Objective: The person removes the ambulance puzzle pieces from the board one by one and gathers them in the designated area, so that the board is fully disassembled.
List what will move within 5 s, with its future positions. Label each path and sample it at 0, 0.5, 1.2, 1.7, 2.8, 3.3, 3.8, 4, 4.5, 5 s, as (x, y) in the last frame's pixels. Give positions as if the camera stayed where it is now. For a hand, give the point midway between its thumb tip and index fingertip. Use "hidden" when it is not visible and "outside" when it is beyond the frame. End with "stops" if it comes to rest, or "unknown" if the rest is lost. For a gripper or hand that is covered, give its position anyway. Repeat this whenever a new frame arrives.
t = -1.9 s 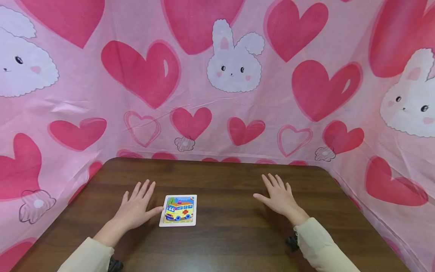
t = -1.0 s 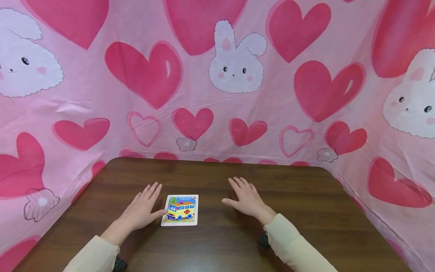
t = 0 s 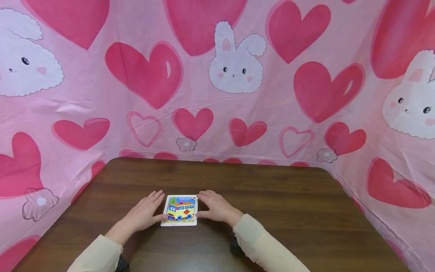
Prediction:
white ambulance puzzle board: (180, 210) (180, 210) (188, 212) (200, 213) (221, 217) stops
green corner puzzle piece: (173, 201) (173, 201) (180, 202) (191, 204) (211, 208) stops
blue puzzle piece with red siren: (182, 201) (182, 201) (189, 202) (200, 203) (220, 208) stops
blue and orange corner puzzle piece: (191, 201) (191, 201) (197, 202) (208, 203) (229, 208) stops
ambulance windshield puzzle piece: (172, 209) (172, 209) (179, 211) (191, 212) (211, 217) stops
left hand: (164, 209) (166, 215) (174, 218) unknown
right hand: (195, 208) (191, 216) (199, 217) (212, 218) (232, 224) (232, 220) (216, 209) (213, 212) stops

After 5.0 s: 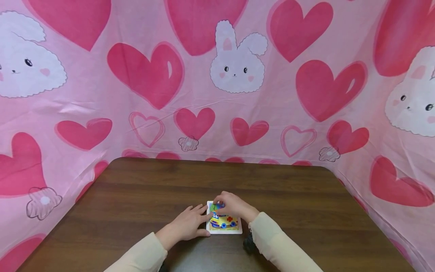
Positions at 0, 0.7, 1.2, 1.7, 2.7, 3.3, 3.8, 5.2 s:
green corner puzzle piece: (214, 208) (213, 207) (213, 206) (214, 205) (236, 198) (250, 199) (254, 202) (254, 203)
right hand: (214, 212) (212, 211) (214, 207) (216, 205) (240, 196) (255, 198) (257, 200) (231, 196)

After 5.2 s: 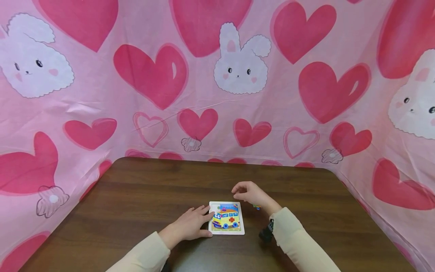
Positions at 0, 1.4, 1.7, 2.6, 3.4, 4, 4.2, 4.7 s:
blue puzzle piece with red siren: (226, 207) (224, 208) (224, 206) (225, 205) (238, 197) (254, 195) (258, 195) (264, 199)
right hand: (234, 196) (220, 213) (220, 213) (226, 206) (241, 197) (257, 194) (262, 195) (268, 198)

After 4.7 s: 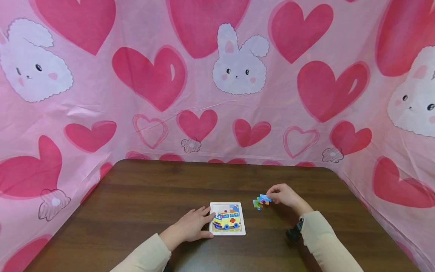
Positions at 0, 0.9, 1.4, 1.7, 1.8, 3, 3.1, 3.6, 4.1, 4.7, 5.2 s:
right hand: (268, 198) (273, 201) (273, 201) (273, 201) (273, 201) (248, 192) (245, 194) (233, 208) (231, 215) stops

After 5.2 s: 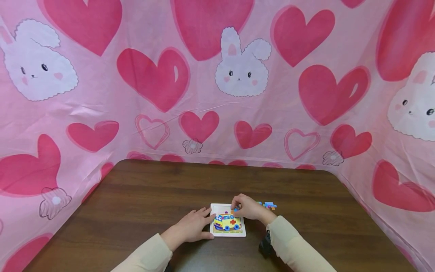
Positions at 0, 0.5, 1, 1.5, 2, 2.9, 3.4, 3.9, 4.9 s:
blue and orange corner puzzle piece: (236, 209) (234, 207) (236, 209) (236, 209) (239, 204) (267, 195) (279, 201) (281, 205) (281, 205)
right hand: (232, 214) (233, 210) (235, 208) (236, 208) (241, 202) (270, 194) (281, 200) (284, 204) (285, 203)

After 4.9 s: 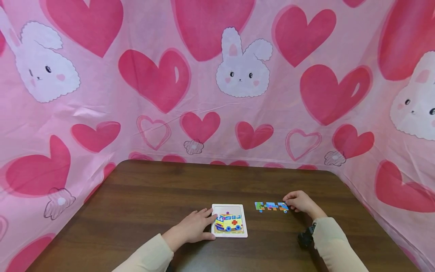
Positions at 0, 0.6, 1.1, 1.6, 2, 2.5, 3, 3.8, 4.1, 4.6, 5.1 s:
right hand: (287, 204) (267, 197) (245, 202) (230, 211) (223, 218) stops

